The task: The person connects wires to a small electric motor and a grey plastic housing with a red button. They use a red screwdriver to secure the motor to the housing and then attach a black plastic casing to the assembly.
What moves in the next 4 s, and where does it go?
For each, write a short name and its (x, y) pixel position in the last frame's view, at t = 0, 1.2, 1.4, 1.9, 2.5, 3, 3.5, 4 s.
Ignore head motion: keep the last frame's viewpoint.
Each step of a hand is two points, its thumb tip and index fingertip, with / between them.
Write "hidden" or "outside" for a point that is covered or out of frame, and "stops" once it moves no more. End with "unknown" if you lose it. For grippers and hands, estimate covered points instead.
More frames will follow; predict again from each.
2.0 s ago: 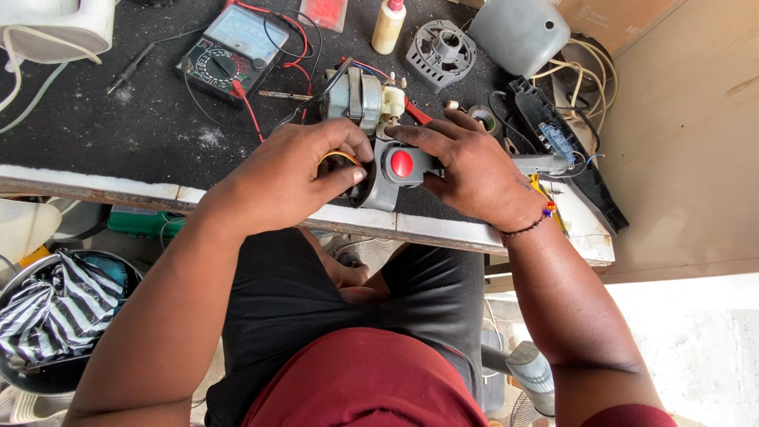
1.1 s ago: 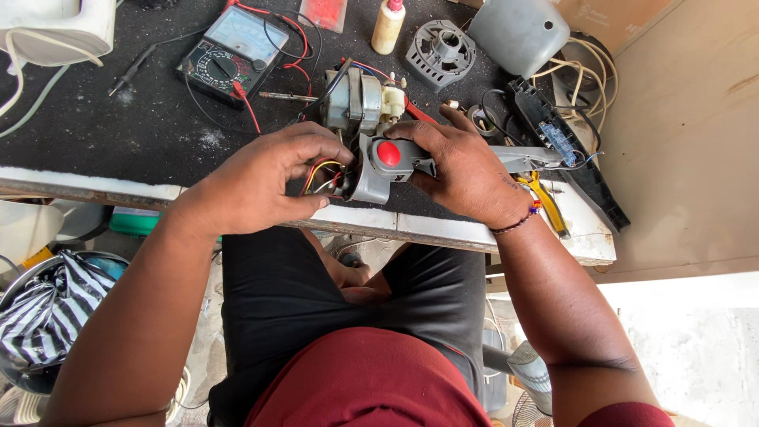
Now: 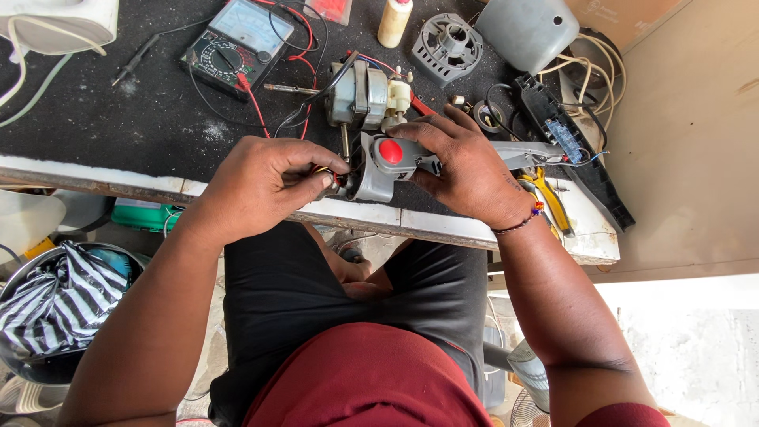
grey plastic housing with red button: (439, 159) (433, 160) (434, 160) (436, 162) (449, 155) (457, 155) stops
bundle of coloured motor wires in black sleeve: (318, 176) (275, 181) (273, 182) (302, 135) stops
left hand: (323, 177)/(344, 170) (275, 137)/(277, 127) (266, 133)/(266, 124) (322, 167)/(305, 129) (359, 189)/(346, 162) (354, 176)/(340, 167) (346, 167)/(340, 170) (335, 176)/(330, 185)
right hand: (404, 175)/(387, 130) (403, 176)/(390, 131) (401, 177)/(388, 132) (403, 178)/(389, 133) (398, 187)/(399, 130) (416, 192)/(400, 182) (432, 169)/(417, 170) (439, 170)/(418, 161)

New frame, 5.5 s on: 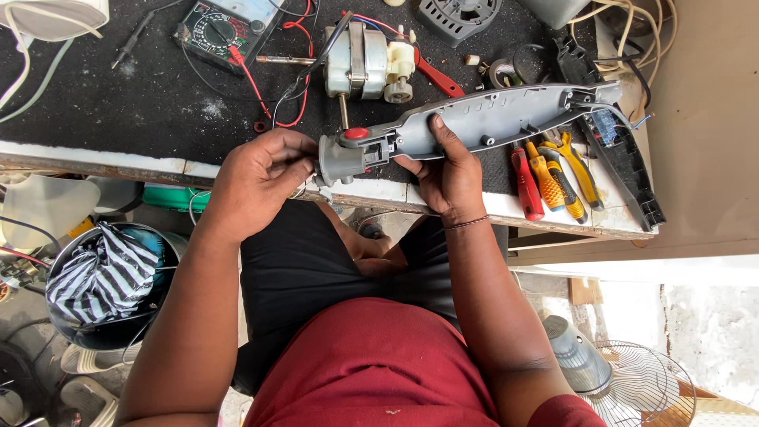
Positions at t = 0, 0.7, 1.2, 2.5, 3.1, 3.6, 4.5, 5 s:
bundle of coloured motor wires in black sleeve: (282, 128) (275, 133) (291, 180) (279, 177) (276, 173) (284, 175) stops
left hand: (311, 163)/(320, 146) (313, 168)/(318, 152) (314, 207)/(320, 142) (308, 177)/(311, 169) (299, 166)/(312, 159) (284, 174)/(293, 166) (311, 181)/(316, 162) (307, 189)/(308, 165)

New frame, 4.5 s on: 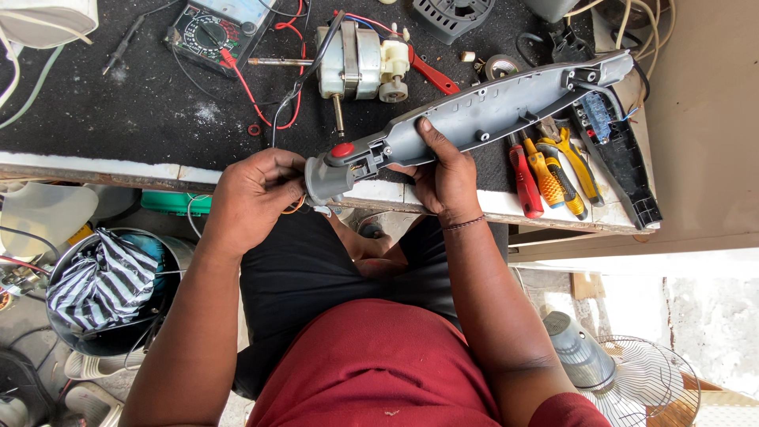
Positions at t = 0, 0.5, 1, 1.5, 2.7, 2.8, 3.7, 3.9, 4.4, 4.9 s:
bundle of coloured motor wires in black sleeve: (285, 181) (284, 181) (285, 182) (281, 112) (281, 112) (281, 112) (275, 140) (275, 139) (268, 138) (266, 139)
left hand: (308, 184)/(312, 165) (304, 192)/(304, 168) (307, 185)/(299, 172) (346, 178)/(323, 112) (331, 144)/(335, 128) (316, 141)/(326, 127) (303, 182)/(310, 166) (302, 181)/(309, 168) (297, 180)/(305, 171) (301, 185)/(310, 175)

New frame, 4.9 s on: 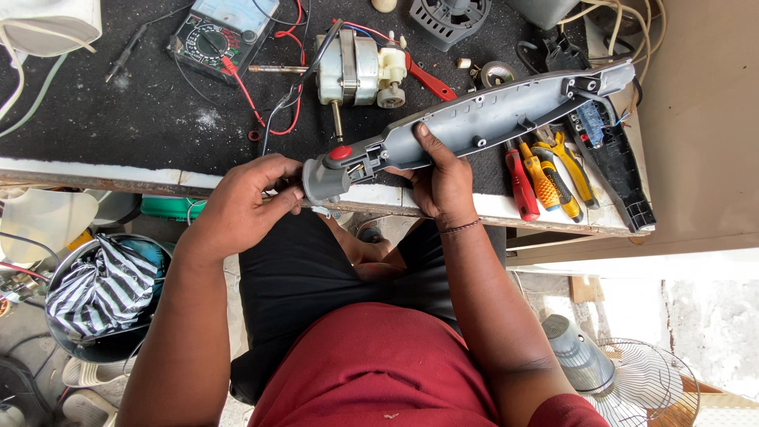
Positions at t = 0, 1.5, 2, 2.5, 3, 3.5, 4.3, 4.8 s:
grey plastic housing with red button: (465, 125) (466, 125) (469, 123) (470, 121) (470, 118) (454, 118) (449, 134) (443, 136)
bundle of coloured motor wires in black sleeve: (267, 145) (267, 134) (263, 130) (263, 130) (263, 130) (263, 130) (263, 130) (252, 158)
left hand: (301, 189)/(310, 180) (292, 179)/(302, 151) (352, 172)/(356, 144) (354, 165)/(357, 142) (354, 162)/(356, 131) (352, 158)/(360, 127) (340, 149)/(339, 111) (298, 196)/(305, 180)
right hand: (417, 124)/(418, 126) (418, 125)/(421, 128) (418, 123)/(422, 128) (417, 122)/(422, 126) (418, 123)/(420, 123) (423, 157)/(419, 175) (364, 179)/(358, 148) (361, 179)/(357, 151)

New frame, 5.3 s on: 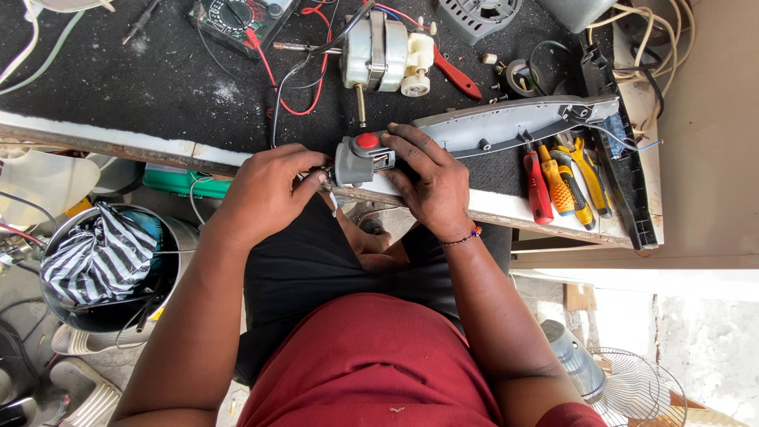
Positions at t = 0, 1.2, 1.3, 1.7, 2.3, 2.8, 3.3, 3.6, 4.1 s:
bundle of coloured motor wires in black sleeve: (275, 135) (270, 125) (269, 125) (266, 120) (272, 119) stops
left hand: (318, 172)/(327, 161) (328, 163)/(339, 146) (328, 163)/(338, 147) (325, 164)/(333, 152) (327, 163)/(340, 154) (326, 167)/(342, 155) (325, 169)/(341, 159) (328, 169)/(337, 155) (329, 175)/(342, 160)

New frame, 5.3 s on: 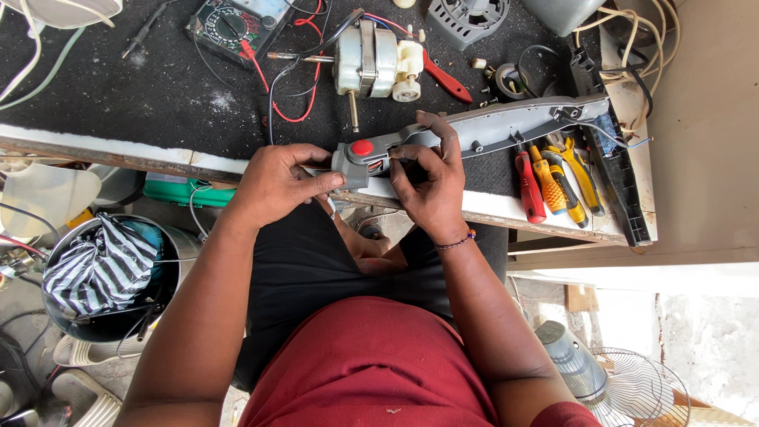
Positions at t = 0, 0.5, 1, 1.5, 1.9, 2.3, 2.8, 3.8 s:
bundle of coloured motor wires in black sleeve: (377, 164) (386, 159) (391, 156) (396, 154) (398, 156) (400, 155) (388, 162) (411, 158)
left hand: (337, 180)/(330, 162) (336, 178)/(330, 160) (336, 178)/(330, 154) (335, 177)/(329, 153) (335, 178)/(328, 151) (333, 174)/(326, 150) (355, 205)/(347, 138) (360, 198)/(343, 136)
right hand: (396, 158)/(394, 152) (410, 155)/(415, 153) (417, 164)/(417, 144) (420, 154)/(419, 153) (438, 155)/(439, 162) (440, 164)/(460, 134) (411, 163)/(411, 143) (467, 272)/(476, 287)

